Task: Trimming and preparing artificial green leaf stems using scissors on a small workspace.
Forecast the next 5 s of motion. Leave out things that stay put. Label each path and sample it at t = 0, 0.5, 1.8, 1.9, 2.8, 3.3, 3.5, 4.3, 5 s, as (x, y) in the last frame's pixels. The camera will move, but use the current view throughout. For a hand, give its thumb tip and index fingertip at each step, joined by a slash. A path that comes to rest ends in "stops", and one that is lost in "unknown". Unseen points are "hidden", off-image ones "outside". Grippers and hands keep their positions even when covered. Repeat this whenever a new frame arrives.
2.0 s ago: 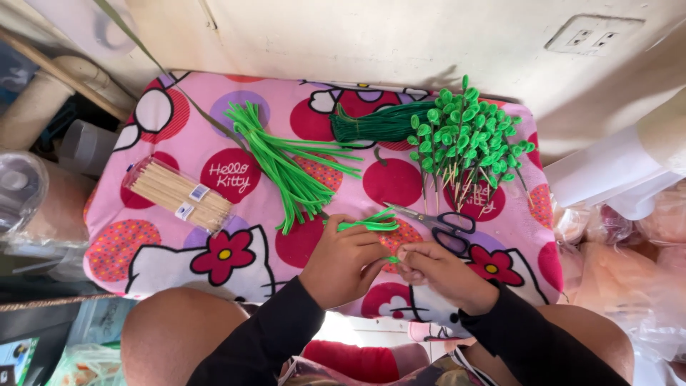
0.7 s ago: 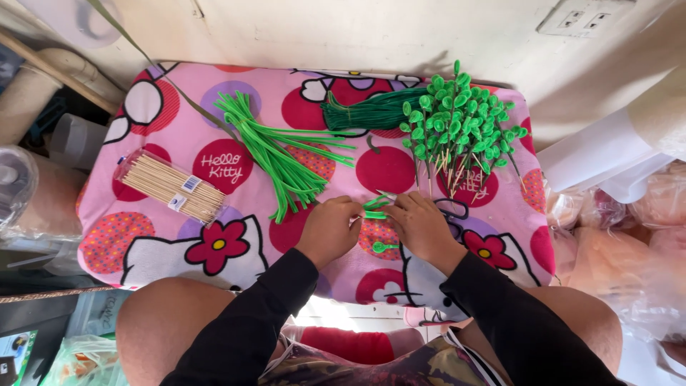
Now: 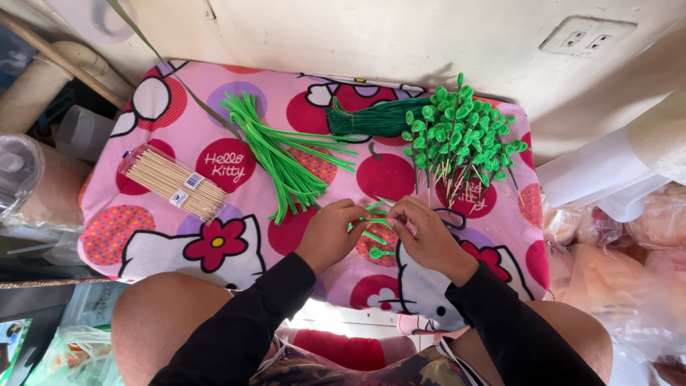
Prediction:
green pipe cleaner leaf: (373, 221) (376, 248) (395, 252) (397, 252) (387, 225) (388, 228) (396, 244) (391, 243) (387, 237)
left hand: (366, 225)/(368, 223) (387, 237)/(391, 232) (387, 242)/(386, 241) (382, 236)/(384, 236) (379, 220)/(382, 220) (369, 210)/(378, 225) (384, 236)/(383, 256) (381, 240)/(385, 237) (372, 216)/(378, 232)
right hand: (389, 221)/(390, 222) (399, 224)/(398, 228) (396, 230)/(397, 234) (397, 229)/(398, 232) (392, 226)/(391, 231) (395, 233)/(396, 236) (384, 244)/(385, 245) (392, 243)/(393, 241) (394, 237)/(389, 235)

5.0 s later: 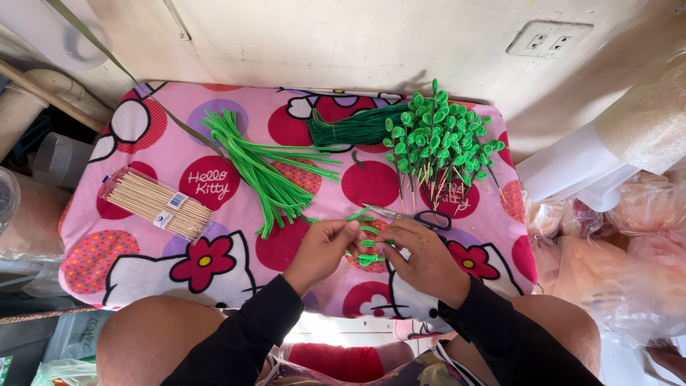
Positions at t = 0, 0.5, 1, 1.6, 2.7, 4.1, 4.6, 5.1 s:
green pipe cleaner leaf: (374, 243) (376, 244) (373, 243) (370, 248) (380, 266) (377, 241) (395, 221) (395, 228)
left hand: (359, 224)/(366, 239) (368, 244)/(371, 240) (365, 242)/(369, 240) (363, 251)/(368, 251) (363, 244)/(367, 245) (363, 255)/(365, 254) (382, 245)/(377, 220) (377, 238)/(379, 231)
right hand: (381, 244)/(375, 242) (379, 245)/(377, 245) (379, 244)/(377, 243) (376, 240)/(375, 240) (378, 254)/(372, 243) (371, 253)/(375, 256) (385, 231)/(382, 230) (382, 240)/(378, 237)

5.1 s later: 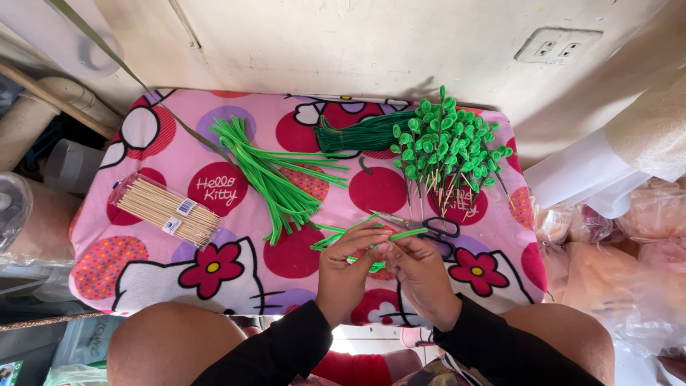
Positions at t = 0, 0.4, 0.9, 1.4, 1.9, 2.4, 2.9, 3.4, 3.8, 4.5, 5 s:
green pipe cleaner leaf: (403, 235) (391, 242) (384, 240) (387, 234) (383, 246) (381, 257) (379, 254) (382, 252) (388, 246) (378, 253) (373, 254)
left hand: (385, 246)/(388, 239) (378, 243)/(378, 244) (374, 251)/(377, 243) (383, 245)/(383, 239) (378, 258)/(380, 257) (380, 260)/(381, 259) (376, 256)/(376, 256) (371, 253)/(371, 254) (377, 252)/(380, 252) (375, 256)/(379, 253) (367, 256)/(368, 251)
right hand: (390, 247)/(386, 244) (383, 246)/(382, 240) (383, 247)/(390, 251) (380, 236)/(383, 247) (383, 246)/(378, 244) (387, 255)/(376, 250) (384, 252)/(384, 261) (386, 254)/(380, 246) (381, 251)/(384, 261) (383, 252)/(376, 250) (381, 257)/(381, 264)

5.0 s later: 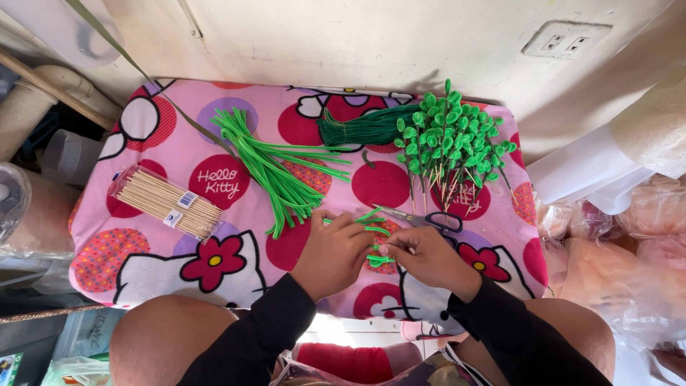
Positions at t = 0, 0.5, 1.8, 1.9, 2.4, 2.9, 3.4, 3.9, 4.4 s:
green pipe cleaner leaf: (377, 248) (379, 261) (378, 273) stops
green pipe cleaner leaf: hidden hidden (366, 271) (374, 273) (399, 278) (391, 259) (391, 242) (392, 235) (394, 238)
left hand: (372, 249)/(372, 245) (368, 266)/(367, 263) (378, 259)/(384, 256) (379, 258)/(385, 256) (393, 261)/(393, 258) (380, 243)/(384, 245) (375, 230)/(379, 229) (376, 224)/(381, 229) (383, 239)/(385, 232)
right hand: (385, 250)/(385, 257) (393, 264)/(394, 265) (392, 244)/(385, 237) (392, 240)/(386, 234) (386, 244)/(383, 242) (396, 238)/(393, 237) (385, 235)/(382, 231) (391, 236)/(388, 236) (389, 245)/(386, 242)

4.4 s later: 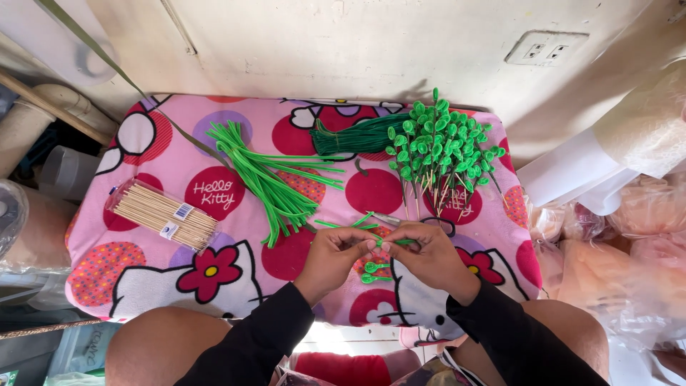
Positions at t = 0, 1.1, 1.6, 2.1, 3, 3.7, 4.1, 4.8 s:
green pipe cleaner leaf: (387, 243) (386, 248) (382, 254) (381, 256) (373, 255) (375, 267) stops
left hand: (376, 245)/(378, 238) (374, 252)/(377, 247) (365, 247)/(375, 248) (371, 262)/(373, 258) (366, 271)/(371, 270) (370, 277)/(372, 276) (370, 273)/(372, 273) (372, 273)/(377, 273)
right hand: (382, 250)/(379, 248) (383, 251)/(378, 252) (385, 255)/(378, 256) (379, 259)/(372, 257) (376, 259)/(369, 256) (385, 254)/(381, 259) (381, 256)/(380, 259) (380, 261)/(374, 262)

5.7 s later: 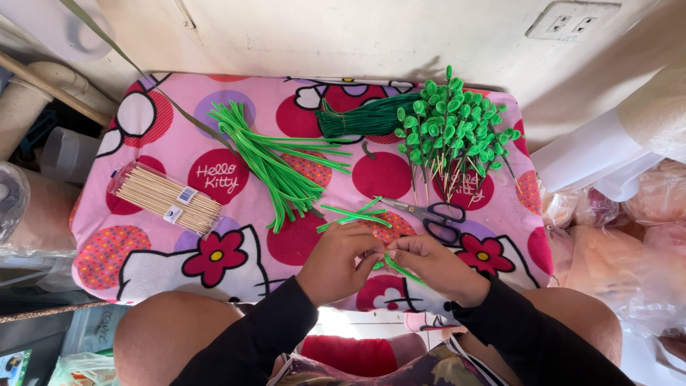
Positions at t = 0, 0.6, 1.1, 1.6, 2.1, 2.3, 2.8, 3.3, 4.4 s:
green pipe cleaner leaf: (398, 267) (400, 245) (402, 230) (390, 246) (389, 234) (388, 250) (401, 217) (396, 228) (388, 235)
left hand: (381, 257)/(382, 258) (378, 258)/(374, 257) (384, 246)/(382, 235) (372, 260)/(375, 261) (372, 252)/(376, 251) (359, 258)/(367, 256) (380, 235)/(377, 222) (384, 238)/(383, 225) (364, 229)/(364, 218)
right hand: (390, 255)/(383, 262) (384, 261)/(380, 261) (385, 243)/(382, 241) (381, 256)/(377, 256) (379, 248)/(376, 243) (378, 255)/(373, 254) (394, 220)/(391, 218) (373, 236)/(374, 239) (390, 235)/(385, 233)

